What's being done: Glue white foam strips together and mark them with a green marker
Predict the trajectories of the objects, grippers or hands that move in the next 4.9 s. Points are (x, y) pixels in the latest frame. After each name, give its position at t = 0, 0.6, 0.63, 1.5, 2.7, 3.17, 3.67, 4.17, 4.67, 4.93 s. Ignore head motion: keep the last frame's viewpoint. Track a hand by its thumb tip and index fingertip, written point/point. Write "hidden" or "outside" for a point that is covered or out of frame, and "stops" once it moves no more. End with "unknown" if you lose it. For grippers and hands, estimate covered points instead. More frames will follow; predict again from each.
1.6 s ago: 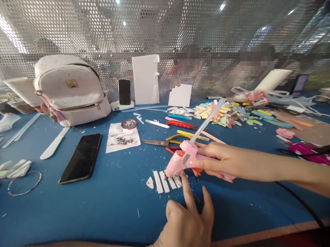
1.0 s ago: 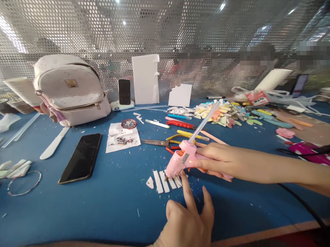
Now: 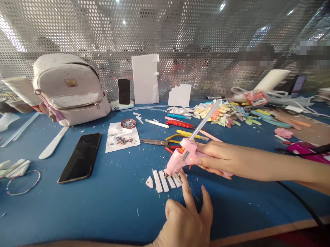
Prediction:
pink hot glue gun: (188, 155) (187, 157) (187, 157) (191, 154) (193, 153) (195, 155) (194, 157) (194, 157) (194, 156) (193, 154)
left hand: (218, 226)/(203, 187) (221, 229)/(203, 186) (219, 228)/(203, 186) (221, 229)/(203, 187) outside/(202, 188) outside/(204, 188) outside/(202, 187) (223, 236)/(202, 188) outside/(203, 186) outside/(203, 187)
right hand: (191, 162)/(206, 173) (189, 164)/(208, 176) (189, 164)/(207, 175) (192, 163)/(202, 174) (195, 157)/(204, 172) (196, 160)/(206, 173) (195, 163)/(204, 173) (198, 162)/(207, 172) (196, 161)/(214, 175) (196, 159)/(218, 172)

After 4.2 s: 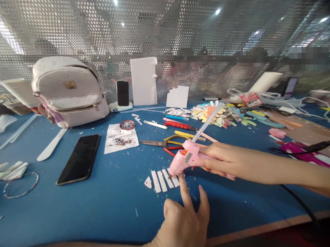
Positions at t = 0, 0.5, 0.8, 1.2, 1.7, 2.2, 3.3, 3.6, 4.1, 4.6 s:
left hand: (219, 234)/(199, 187) outside/(200, 186) outside/(200, 186) outside/(199, 187) outside/(199, 186) (226, 245)/(200, 186) outside/(200, 187) outside/(200, 187) (223, 240)/(200, 187) (224, 241)/(200, 186)
right hand: (194, 162)/(203, 171) (192, 161)/(209, 174) (192, 159)/(214, 171) (192, 158)/(214, 171) (193, 161)/(208, 174) (193, 159)/(205, 170) (194, 163)/(207, 176) (194, 164)/(207, 176) (193, 163)/(208, 176) (193, 159)/(205, 172)

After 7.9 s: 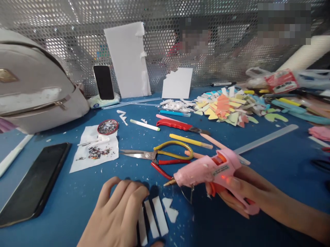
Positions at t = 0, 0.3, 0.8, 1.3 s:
left hand: (162, 229)/(149, 195) (158, 222)/(152, 197) unknown
right hand: (223, 176)/(222, 199) (222, 177)/(211, 194) (222, 178)/(208, 191) (218, 177)/(209, 194)

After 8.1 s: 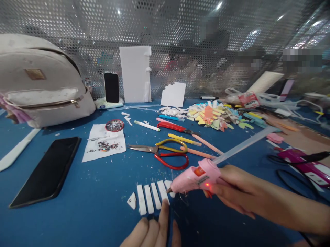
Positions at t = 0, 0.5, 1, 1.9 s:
pink hot glue gun: (202, 178) (213, 180) (213, 180) (229, 161)
right hand: (205, 183)/(208, 196) (214, 185)/(219, 201) (215, 190)/(214, 200) (231, 171)/(239, 189)

